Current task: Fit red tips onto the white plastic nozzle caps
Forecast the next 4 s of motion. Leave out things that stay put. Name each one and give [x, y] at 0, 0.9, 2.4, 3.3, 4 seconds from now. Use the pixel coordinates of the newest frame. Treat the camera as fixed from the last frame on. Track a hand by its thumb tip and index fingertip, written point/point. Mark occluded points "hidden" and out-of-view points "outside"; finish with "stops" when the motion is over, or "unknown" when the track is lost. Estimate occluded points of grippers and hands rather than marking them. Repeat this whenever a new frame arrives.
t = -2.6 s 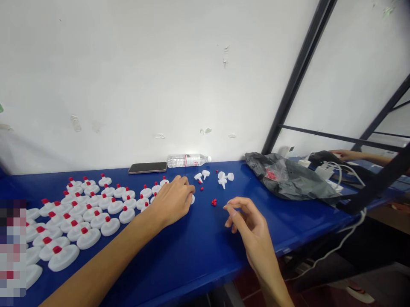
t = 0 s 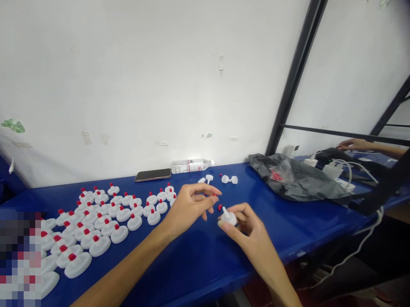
white plastic nozzle cap: [229, 218] [226, 224] [190, 217] stops
white plastic nozzle cap: [202, 181] [202, 181] [202, 181] [212, 182] [240, 205]
small red tip: [218, 198] [218, 220] hidden [190, 210] [190, 210]
left hand: [222, 199]/[221, 198] [223, 219]/[221, 221] [197, 197]/[192, 204] [215, 178]/[215, 184] [222, 207]/[220, 204]
right hand: [219, 221]/[226, 215] [215, 228]/[224, 224] [238, 207]/[231, 212] [231, 210]/[234, 196] [242, 208]/[238, 196]

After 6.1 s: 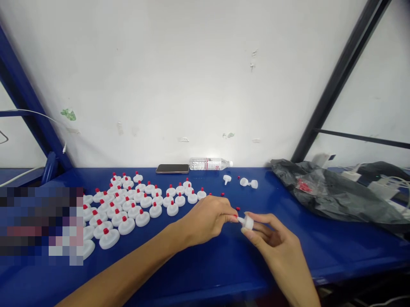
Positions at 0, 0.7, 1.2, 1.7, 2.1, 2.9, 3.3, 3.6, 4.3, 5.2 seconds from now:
white plastic nozzle cap: [247, 223] [233, 218] [223, 216] stops
white plastic nozzle cap: [227, 178] [227, 178] [227, 178] [228, 174] [260, 216] [260, 216] [265, 216] [252, 219] [254, 218] [247, 225]
small red tip: [238, 218] [232, 209] [222, 209] stops
small red tip: [238, 209] [238, 209] [238, 209] [238, 209] hidden hidden hidden [236, 202] [241, 211] [238, 222]
left hand: [237, 217]/[237, 228] [237, 211]/[234, 216] [223, 186]/[227, 188] [235, 175]/[233, 174] [263, 206]/[258, 216] [240, 208]/[240, 210] [238, 203]/[240, 205] [236, 202]/[240, 201] [238, 207]/[243, 212] [220, 215]/[233, 222]
right hand: [243, 227]/[246, 219] [256, 215]/[252, 213] [255, 217]/[249, 220] [256, 215]/[250, 220] [250, 219]/[255, 199] [255, 218]/[252, 205] [260, 216]/[254, 202] [245, 221]/[244, 205] [246, 222]/[248, 212] [239, 233]/[241, 218]

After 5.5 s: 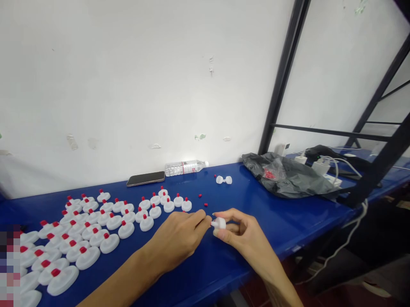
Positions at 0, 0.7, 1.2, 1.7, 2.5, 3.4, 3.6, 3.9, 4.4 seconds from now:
white plastic nozzle cap: [219, 224] [191, 187] [191, 187] [191, 187] [191, 187] hidden hidden hidden hidden
white plastic nozzle cap: [220, 179] [220, 179] [220, 179] [217, 175] [232, 211] [231, 216] stops
small red tip: [211, 223] hidden hidden hidden [192, 182] hidden hidden hidden hidden
small red tip: [206, 205] [206, 205] [206, 205] [206, 205] hidden [211, 190] [222, 199] [228, 206] [223, 210]
left hand: [200, 220]/[208, 225] [186, 181]/[188, 185] [221, 180]/[218, 173] [217, 183]/[218, 175] [227, 222]/[231, 199] [206, 197]/[216, 194] [218, 201]/[228, 205] [226, 208]/[235, 212] [225, 215]/[231, 213]
right hand: [211, 233]/[213, 219] [231, 205]/[219, 214] [234, 203]/[221, 212] [235, 204]/[230, 196] [234, 205]/[230, 203] [227, 209]/[220, 212] [228, 207]/[220, 209] [228, 208]/[220, 212] [219, 215]/[218, 210]

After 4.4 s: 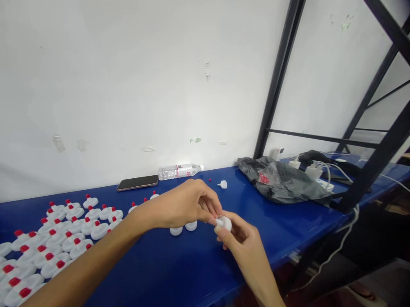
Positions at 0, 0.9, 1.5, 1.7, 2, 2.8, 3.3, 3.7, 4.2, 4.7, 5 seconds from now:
white plastic nozzle cap: [224, 224] [223, 228] [203, 215] stops
white plastic nozzle cap: [224, 184] [224, 184] [224, 184] [224, 184] [224, 184] [222, 216] [222, 221] [222, 221] [228, 217] [223, 222] [222, 224]
small red tip: [217, 219] [214, 222] [203, 206] [202, 207] stops
small red tip: hidden hidden hidden hidden hidden hidden hidden hidden [208, 189] [212, 214] [215, 216]
left hand: [218, 224]/[225, 222] [206, 220]/[201, 235] [198, 210]/[201, 213] [210, 204]/[205, 205] [223, 187]/[224, 175] [222, 223]/[243, 203] [197, 193]/[205, 192] [192, 201]/[198, 202] [208, 193]/[209, 198] [215, 213]/[216, 213] [216, 216]/[216, 219]
right hand: [213, 224]/[212, 217] [213, 230]/[210, 220] [235, 211]/[229, 204] [235, 212]/[228, 207] [237, 212]/[229, 207] [228, 213]/[229, 200] [221, 219]/[220, 212] [219, 221]/[218, 216] [225, 218]/[225, 206] [218, 225]/[220, 214] [214, 230]/[218, 216]

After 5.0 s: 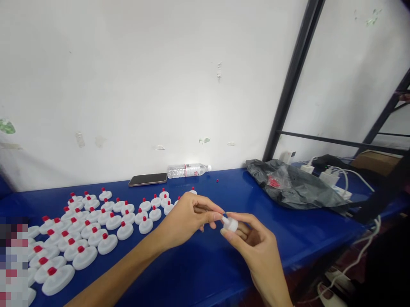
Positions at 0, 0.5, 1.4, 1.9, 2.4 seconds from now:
white plastic nozzle cap: [231, 224] [228, 228] [226, 216] [205, 194] hidden
small red tip: [224, 216] [221, 223] [221, 208] hidden hidden
left hand: [224, 216]/[224, 218] [217, 220]/[223, 226] [216, 208]/[223, 216] [200, 189]/[206, 193] [206, 187]/[209, 187]
right hand: [223, 229]/[226, 216] [220, 235]/[221, 218] [233, 217]/[223, 206] [220, 176]/[222, 170] unknown

